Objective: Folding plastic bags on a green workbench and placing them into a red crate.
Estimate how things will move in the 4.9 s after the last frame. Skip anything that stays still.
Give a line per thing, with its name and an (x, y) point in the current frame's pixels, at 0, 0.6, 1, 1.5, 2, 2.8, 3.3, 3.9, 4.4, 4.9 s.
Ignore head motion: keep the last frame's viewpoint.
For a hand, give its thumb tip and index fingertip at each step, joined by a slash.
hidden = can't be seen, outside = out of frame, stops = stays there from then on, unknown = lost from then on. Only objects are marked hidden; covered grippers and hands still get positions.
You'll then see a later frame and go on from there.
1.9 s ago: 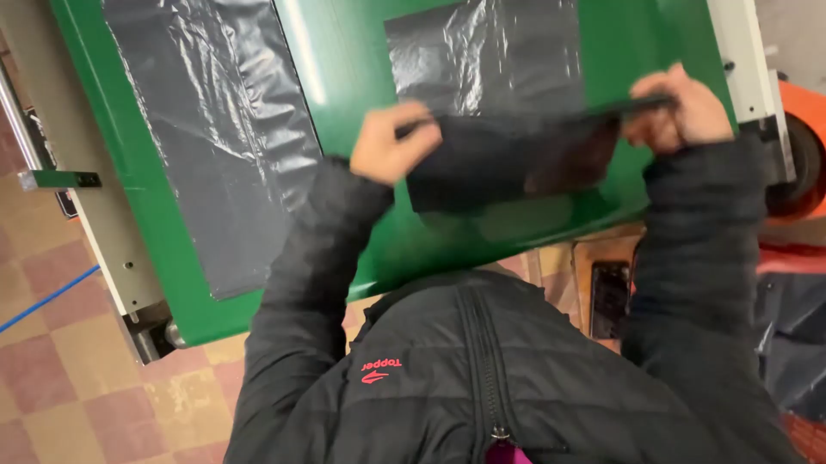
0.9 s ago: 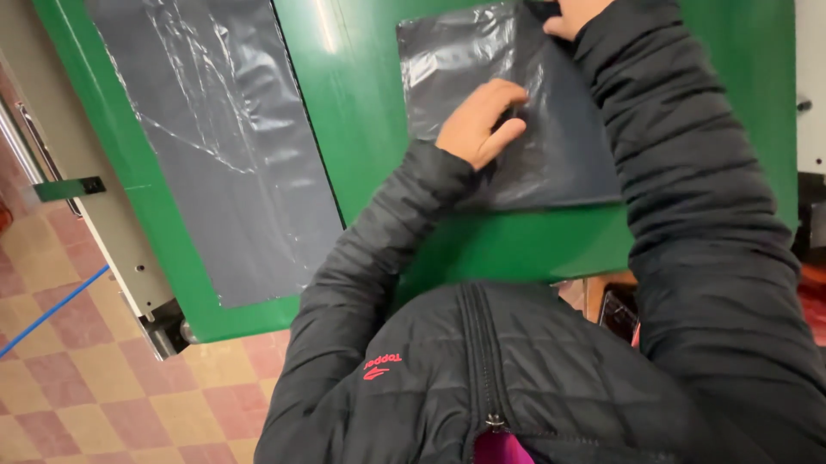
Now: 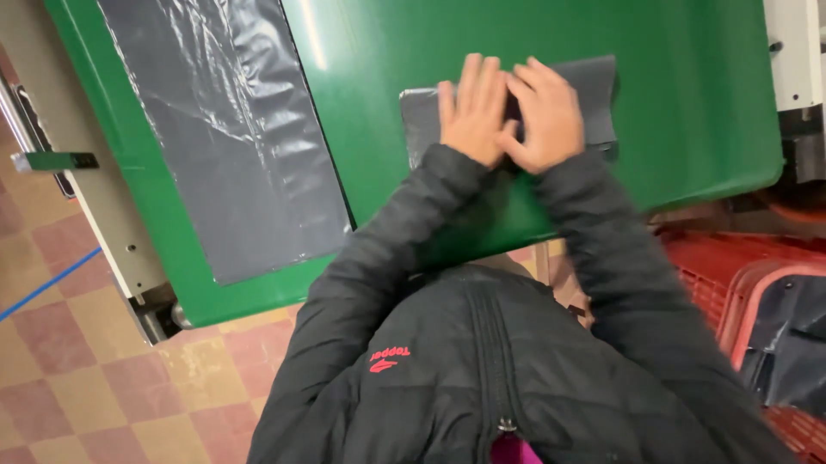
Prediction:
dark gray plastic bag: (510, 113) (501, 115) (509, 130) (486, 157) (435, 183) stops
dark gray plastic bag: (232, 122) (232, 122) (232, 122) (232, 122) (185, 241) (261, 198) (279, 183) (238, 206) (223, 238) (299, 208)
left hand: (501, 127)/(486, 78) (444, 175)/(443, 165) (469, 110)/(476, 132) (403, 198)/(378, 174) (280, 276)/(270, 269) (191, 159)/(192, 154) (228, 130)/(221, 127) (179, 199)/(230, 179) (238, 274)/(222, 256) (282, 203)/(292, 212)
right hand: (499, 133)/(514, 92) (479, 183)/(474, 133) (540, 162)/(531, 157) (490, 197)/(498, 181) (293, 296)/(277, 243) (347, 130)/(348, 125) (334, 123)/(342, 90) (297, 208)/(282, 206) (311, 241)/(295, 234) (328, 251)/(322, 238)

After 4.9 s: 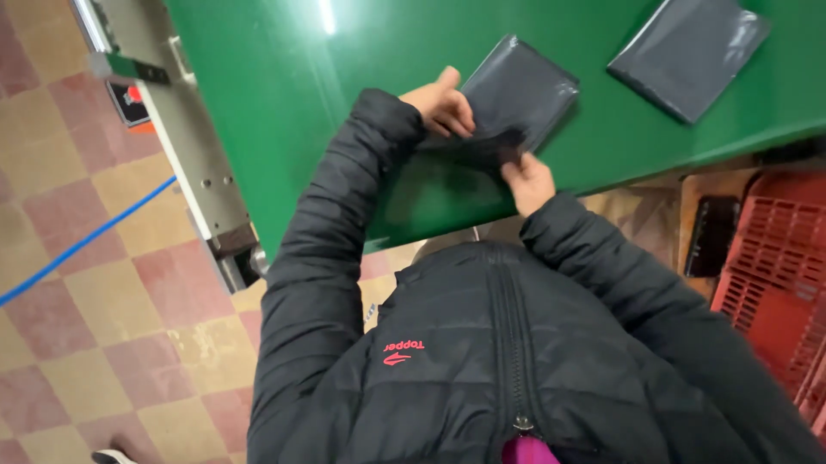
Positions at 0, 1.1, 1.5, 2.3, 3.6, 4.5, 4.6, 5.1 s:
dark gray plastic bag: (689, 54) (719, 30) outside outside outside stops
dark gray plastic bag: (514, 103) (708, 27) (798, 22) outside outside stops
left hand: (463, 107)/(465, 121) outside (717, 23)/outside (732, 135)/(732, 124) (627, 139)/(636, 96) (631, 142)/(630, 115) (623, 140)/(624, 128) outside
right hand: (503, 168)/(496, 153) (721, 30)/(792, 0) (762, 35)/outside outside outside (787, 38)/outside (814, 45)/outside outside

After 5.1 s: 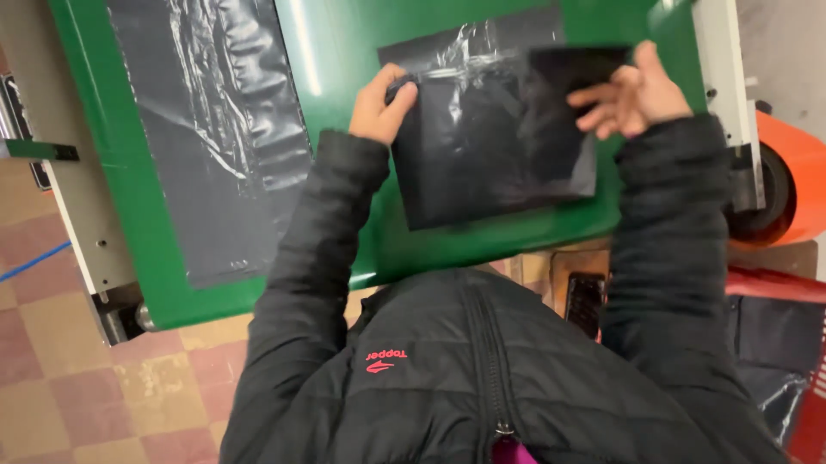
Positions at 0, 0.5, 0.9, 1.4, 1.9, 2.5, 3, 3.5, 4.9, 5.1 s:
dark gray plastic bag: (493, 129) (507, 117) (494, 109) (491, 150) (506, 151) (488, 169) (495, 164) (469, 139) stops
dark gray plastic bag: (213, 129) (213, 129) (213, 129) (213, 129) (213, 129) (213, 129) (213, 129) (213, 129) (255, 100) (257, 99)
left hand: (415, 95)/(412, 94) (417, 38)/(405, 36) (524, 126)/(525, 99) (379, 137)/(414, 132) (499, 161)/(489, 116) (437, 228)/(434, 217) (460, 150)/(446, 151) (320, 247)/(279, 208) (141, 33)/(135, 32) (143, 34)/(133, 30)
right hand: (651, 46)/(586, 86) (542, 28)/outside (536, 32)/(547, 9) (553, 168)/(545, 160) (506, 183)/(513, 141) (465, 232)/(459, 194) (520, 192)/(508, 180) (363, 228)/(360, 204) (247, 17)/outside (254, 24)/outside

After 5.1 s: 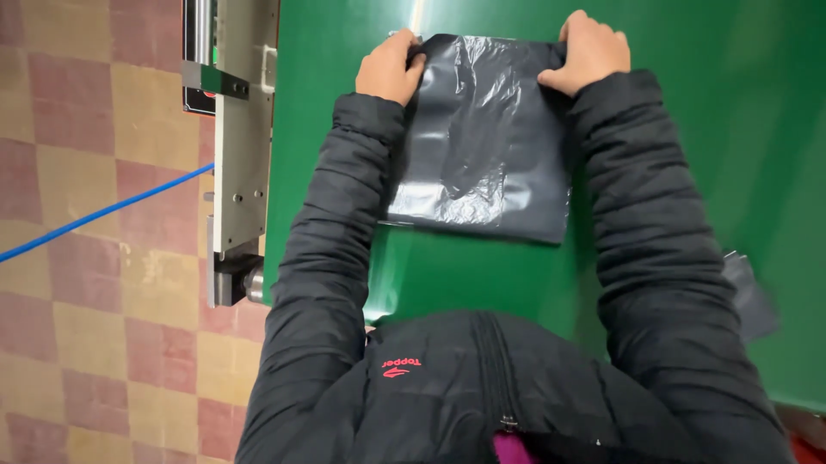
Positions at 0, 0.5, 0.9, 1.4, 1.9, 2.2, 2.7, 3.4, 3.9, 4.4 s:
dark gray plastic bag: (751, 296) (751, 296) (751, 296) (751, 296) (751, 296) (751, 296) (725, 208) (800, 316) (792, 368) hidden
dark gray plastic bag: (480, 135) (472, 136) (472, 165) (495, 168) (526, 162) (608, 191) (710, 196) (742, 275) (800, 367) hidden
left hand: (423, 55)/(413, 46) (475, 99)/(489, 100) (359, 147)/(380, 124) (438, 227)/(441, 219) (505, 154)/(484, 143) (594, 202)/(590, 191) (720, 183)/(699, 165) (810, 307)/outside (784, 350)/(802, 343) (626, 290)/(611, 292)
right hand: (543, 73)/(567, 36) (534, 87)/(539, 72) (526, 207)/(522, 206) (468, 249)/(455, 224) (546, 197)/(539, 185) (634, 229)/(659, 218) (764, 214)/(823, 215) (824, 330)/outside outside outside

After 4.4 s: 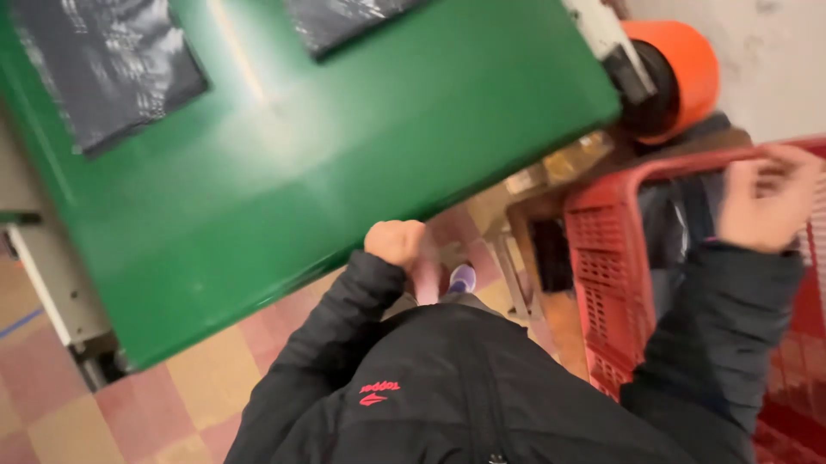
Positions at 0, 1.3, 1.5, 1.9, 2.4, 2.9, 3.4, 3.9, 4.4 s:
dark gray plastic bag: (348, 18) (392, 105) (371, 117) (393, 84) (395, 73) (372, 100) (353, 122) (357, 123) (376, 147)
left hand: (416, 226)/(411, 235) (383, 232)/(382, 222) (319, 188)/(325, 181) (306, 46)/(300, 41) (335, 53)/(323, 37) (271, 105)/(330, 87) (338, 191)/(321, 164) (353, 181)/(350, 176) (380, 135)/(379, 137)
right hand: (731, 180)/(755, 163) (537, 139)/(540, 113) (540, 103)/(519, 116) outside/(467, 20) (434, 7)/outside (433, 104)/(428, 101) (440, 141)/(434, 139) (387, 180)/(372, 157) (429, 170)/(426, 159)

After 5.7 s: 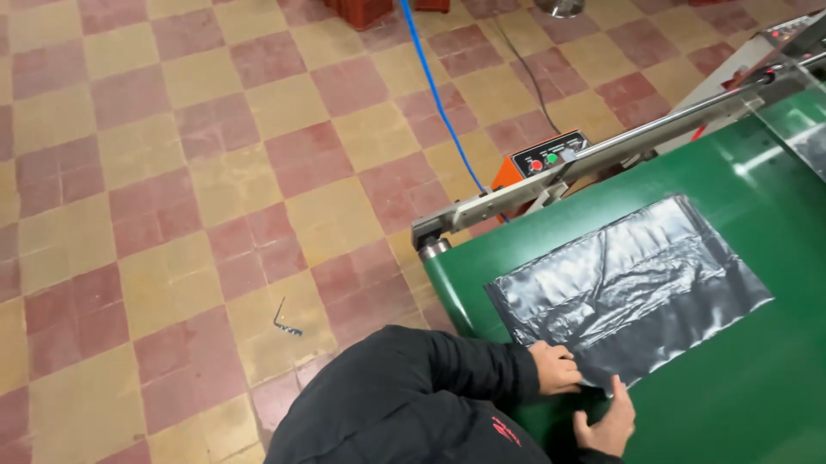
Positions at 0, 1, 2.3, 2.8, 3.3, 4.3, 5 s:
dark gray plastic bag: (629, 294) (684, 340) (710, 363) (683, 398) outside outside outside
left hand: (578, 390)/(576, 378) (679, 260)/(674, 251) (588, 327)/(596, 325) (633, 363)/(616, 350) outside/(731, 449) outside outside
right hand: (586, 406)/(619, 377) (753, 379)/(761, 380) (649, 395)/(663, 371) (630, 421)/(622, 417) outside outside outside

